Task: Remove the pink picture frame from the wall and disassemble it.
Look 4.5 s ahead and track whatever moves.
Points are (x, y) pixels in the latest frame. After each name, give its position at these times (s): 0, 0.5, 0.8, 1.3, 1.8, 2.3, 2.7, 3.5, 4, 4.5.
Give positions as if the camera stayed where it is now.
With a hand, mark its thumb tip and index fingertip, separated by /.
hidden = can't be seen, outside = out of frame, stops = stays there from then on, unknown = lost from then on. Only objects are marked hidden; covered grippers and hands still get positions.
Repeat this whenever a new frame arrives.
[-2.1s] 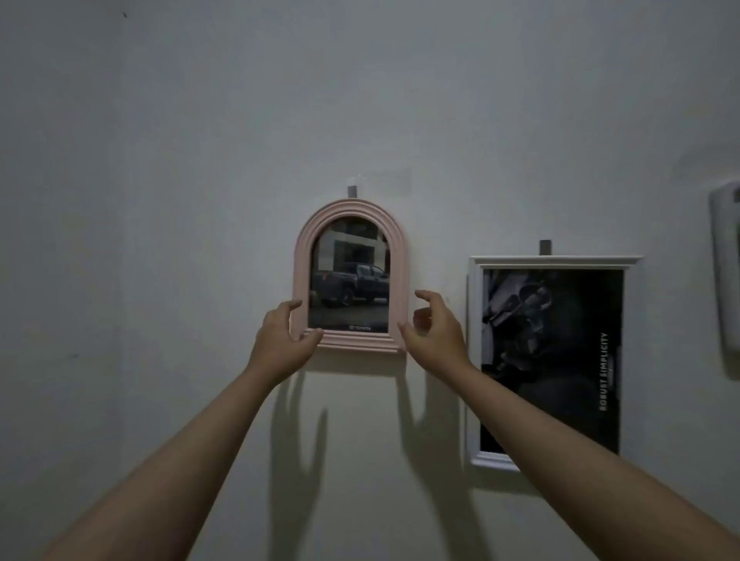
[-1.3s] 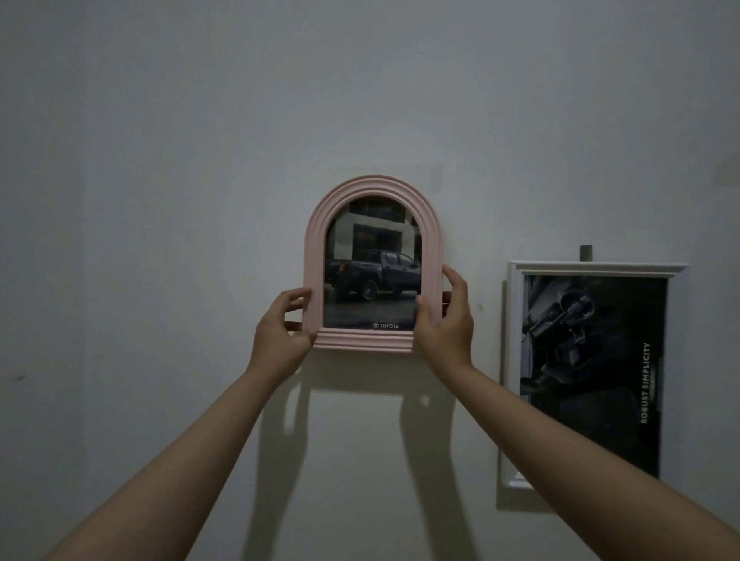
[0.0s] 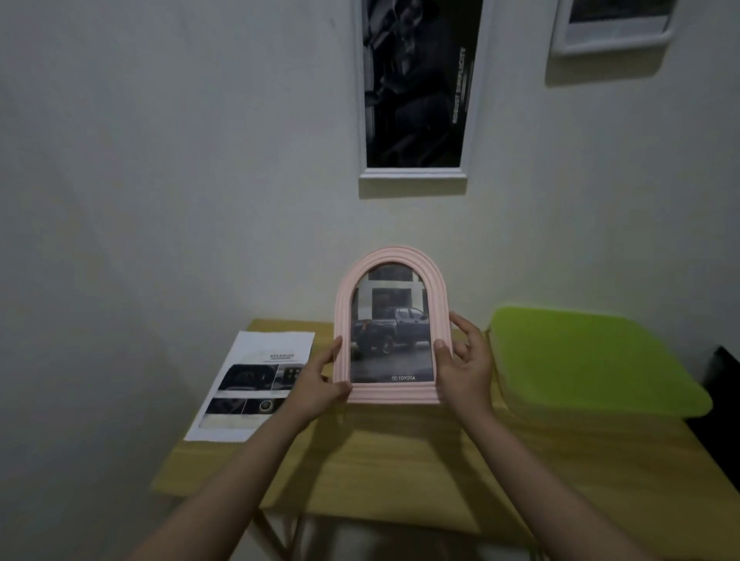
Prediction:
pink arched picture frame: (392, 326) (389, 364) (377, 351) (360, 339) (375, 350) (397, 409) (391, 439) (391, 429) stops
brown arched backing board: hidden hidden hidden (370, 335) (376, 349) (397, 408) (391, 438) stops
arched paper with dark pickup photo: (391, 324) (388, 364) (377, 356) hidden hidden hidden hidden hidden hidden hidden
left hand: (351, 383)/(342, 336) (410, 352)/(411, 321) (401, 322)/(394, 300) (353, 314)/(343, 291) (321, 331)/(318, 302) (352, 442)/(346, 399) (352, 472)/(345, 434) (362, 489)/(345, 424) (365, 488)/(347, 422) (366, 485)/(350, 414)
right hand: (437, 342)/(447, 316) (411, 385)/(418, 358) (390, 375)/(400, 343) (375, 352)/(381, 329) (408, 346)/(426, 316) (422, 418)/(449, 387) (413, 451)/(440, 422) (402, 398)/(408, 379) (390, 387)/(395, 374) (387, 391)/(392, 377)

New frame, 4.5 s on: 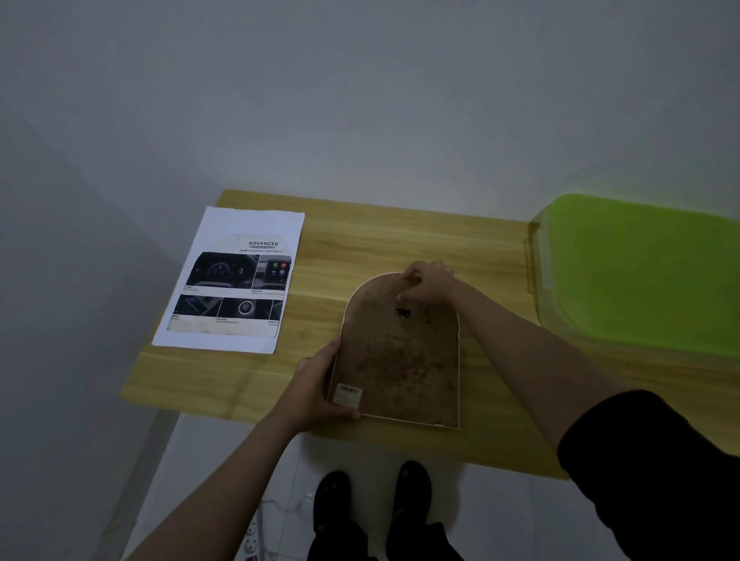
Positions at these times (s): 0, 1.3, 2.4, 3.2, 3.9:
pink arched picture frame: (399, 352) (400, 356) (388, 350) (351, 335) (351, 335)
brown arched backing board: (399, 352) (402, 351) (390, 342) (380, 322) (502, 396)
left hand: (364, 416)/(347, 332) (368, 419)/(343, 338) (349, 414)/(333, 329) (324, 381)/(321, 309) (462, 453)/(450, 406)
right hand: (394, 298)/(402, 278) (411, 299)/(413, 273) (429, 361)/(444, 334) (423, 358)/(451, 314) (556, 428)/(566, 410)

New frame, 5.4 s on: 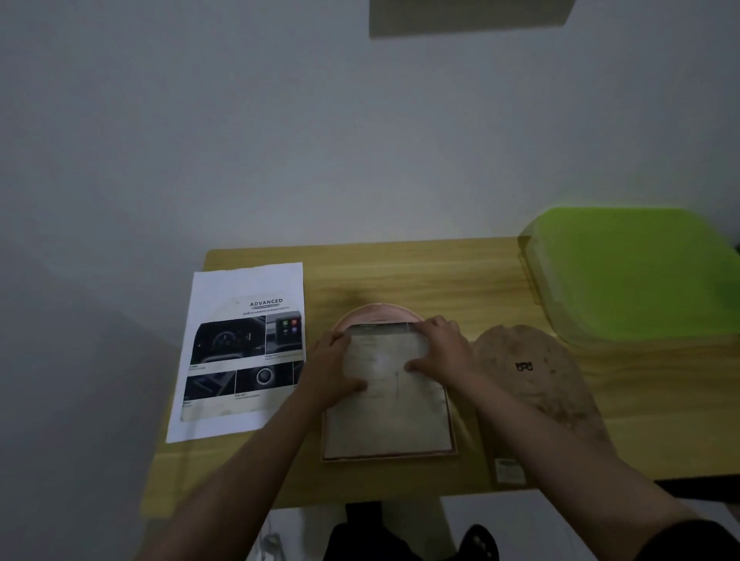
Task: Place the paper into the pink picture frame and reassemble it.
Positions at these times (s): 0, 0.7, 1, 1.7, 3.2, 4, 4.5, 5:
arched paper with dark pickup photo: (385, 390) (386, 390) (386, 389) (517, 373) (672, 416) (678, 410) stops
arched car brochure cutout with dashboard and white truck photos: (244, 355) (244, 355) (244, 355) (244, 355) (244, 355) (244, 355) (254, 352) (260, 357)
left hand: (369, 381)/(350, 333) (368, 383)/(352, 328) (369, 384)/(353, 330) (462, 372)/(460, 344) (650, 421)/(625, 379) (414, 380)/(398, 356) (241, 379)/(213, 356) (237, 390)/(201, 358)
right hand: (402, 365)/(415, 324) (403, 366)/(422, 324) (408, 364)/(422, 322) (554, 340)/(569, 309) (732, 428)/(728, 395) (473, 367)/(469, 348) (279, 359)/(286, 327) (272, 360)/(283, 308)

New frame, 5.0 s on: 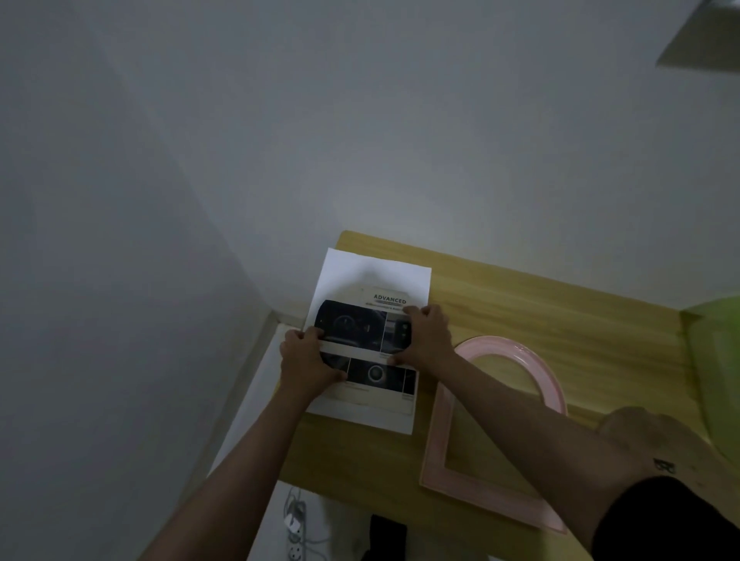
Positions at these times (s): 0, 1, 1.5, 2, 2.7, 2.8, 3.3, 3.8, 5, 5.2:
brown arched backing board: (665, 468) (665, 468) (665, 468) (665, 468) (665, 468) (665, 468) (627, 483) (623, 480) (477, 404) (481, 407)
arched car brochure cutout with dashboard and white truck photos: (364, 347) (456, 359) (489, 425) (491, 425) (493, 425) (499, 428) (503, 434) (503, 434) hidden hidden
left hand: (349, 376)/(321, 333) (420, 371)/(411, 345) (448, 449)/(441, 410) (447, 444)/(445, 410) (445, 441)/(442, 416) (454, 442)/(449, 416) (631, 527)/(615, 494) outside/(628, 514) (449, 454)/(445, 413) (453, 457)/(443, 409)
right hand: (386, 359)/(406, 309) (512, 379)/(529, 340) (547, 478)/(556, 431) (533, 481)/(547, 432) (534, 476)/(546, 433) (542, 477)/(554, 434) outside/(721, 527) outside/(738, 539) (513, 472)/(545, 426) (517, 472)/(548, 432)

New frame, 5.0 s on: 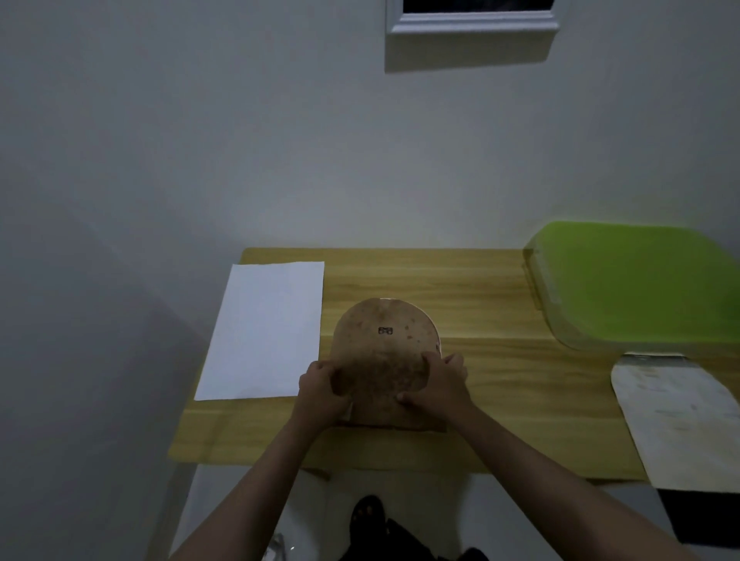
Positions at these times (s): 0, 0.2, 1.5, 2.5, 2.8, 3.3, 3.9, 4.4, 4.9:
pink arched picture frame: (387, 364) (387, 364) (387, 364) (387, 364) (387, 364) (387, 364) (393, 354) (421, 260) (448, 164)
brown arched backing board: (385, 363) (390, 366) (389, 369) (391, 375) (391, 375) (391, 369) (395, 354) (421, 258) (451, 173)
left hand: (347, 397)/(342, 367) (353, 399)/(342, 365) (367, 373)/(346, 344) (380, 371)/(377, 309) (380, 371)/(378, 309) (363, 415)/(359, 343) (356, 374)/(351, 335) (373, 292)/(367, 242) (426, 211)/(421, 140)
right hand: (397, 394)/(422, 354) (401, 394)/(425, 359) (405, 370)/(430, 325) (400, 374)/(400, 308) (399, 372)/(400, 308) (415, 416)/(418, 345) (407, 395)/(434, 343) (423, 296)/(470, 236) (442, 143)/(498, 69)

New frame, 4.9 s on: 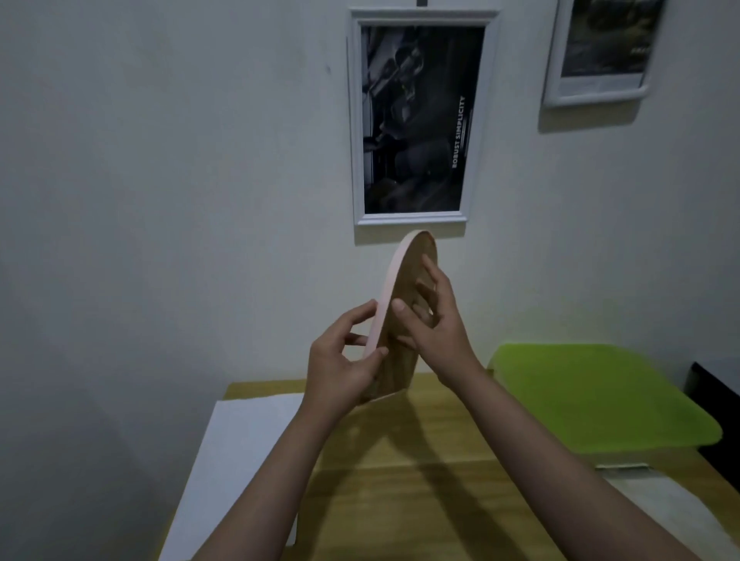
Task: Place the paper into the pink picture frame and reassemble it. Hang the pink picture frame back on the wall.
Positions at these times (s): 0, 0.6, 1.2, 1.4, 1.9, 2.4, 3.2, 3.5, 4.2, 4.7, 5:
pink arched picture frame: (398, 315) (390, 298) (325, 263) (294, 235) (232, 111) (213, 34) stops
arched car brochure cutout with dashboard and white truck photos: hidden (384, 289) (323, 258) (291, 231) (230, 107) (211, 32) stops
white rectangular frame with dark poster: (419, 118) (419, 118) (419, 118) (419, 118) (419, 118) (419, 118) (419, 118) (419, 118) (421, 126) (429, 119) (432, 143)
left hand: (387, 346)/(378, 300) (395, 335)/(378, 303) (259, 303)/(259, 276) (225, 278)/(224, 248) (166, 153)/(158, 120) (160, 84)/(150, 49) (180, 86)/(153, 53) (227, 92)/(203, 55) (380, 153)/(370, 115) (363, 138)/(364, 94) (359, 167)/(359, 123)
right hand: (392, 302)/(422, 257) (420, 280)/(430, 246) (386, 234)/(388, 203) (360, 204)/(359, 172) (290, 78)/(290, 37) (260, 1)/outside (264, 62)/(277, 21) (291, 72)/(299, 26) (460, 145)/(483, 99) (480, 128)/(494, 80) (485, 134)/(494, 91)

